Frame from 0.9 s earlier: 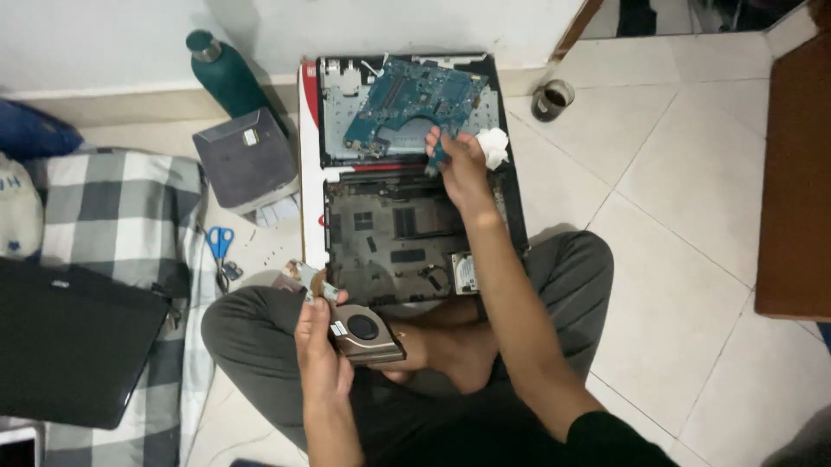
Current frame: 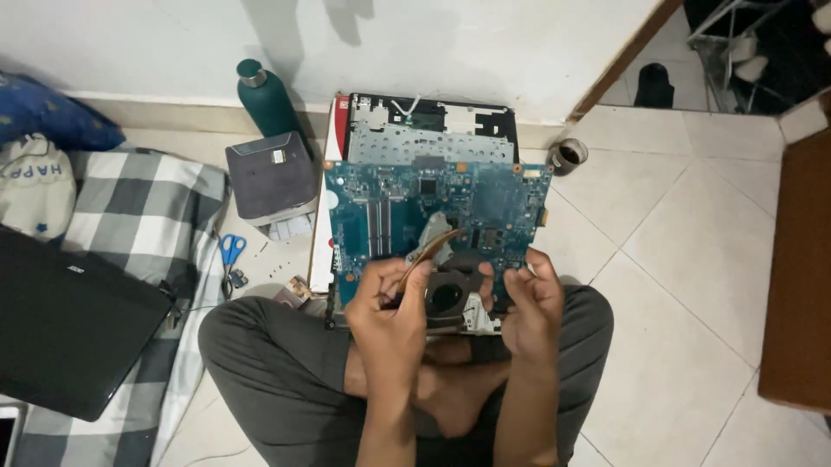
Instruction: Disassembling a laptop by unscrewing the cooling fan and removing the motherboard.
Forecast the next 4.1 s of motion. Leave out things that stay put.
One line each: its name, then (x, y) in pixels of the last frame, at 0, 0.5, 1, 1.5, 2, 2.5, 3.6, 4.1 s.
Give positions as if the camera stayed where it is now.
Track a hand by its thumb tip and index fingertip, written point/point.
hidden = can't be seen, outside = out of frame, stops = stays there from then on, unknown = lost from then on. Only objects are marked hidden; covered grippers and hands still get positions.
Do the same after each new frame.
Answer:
blue laptop motherboard: (439, 215) (438, 233) (464, 235) (479, 247) (431, 202) (463, 209) (452, 231) (469, 225)
cooling fan with copper heat pipe: (441, 285) (443, 285) (454, 294) (427, 380) (433, 282) (472, 238) (457, 258) (464, 248)
left hand: (424, 270)/(415, 271) (411, 272)/(410, 267) (417, 277)/(423, 281) (393, 332)/(400, 318) (394, 263)/(409, 256) (434, 217)/(450, 220) (437, 240)/(427, 233) (444, 235)/(440, 233)
right hand: (512, 275)/(519, 254) (513, 291)/(532, 314) (535, 309)/(531, 303) (551, 324)/(543, 317) (505, 271)/(486, 286) (518, 282)/(513, 274) (524, 284)/(540, 261) (541, 288)/(559, 267)

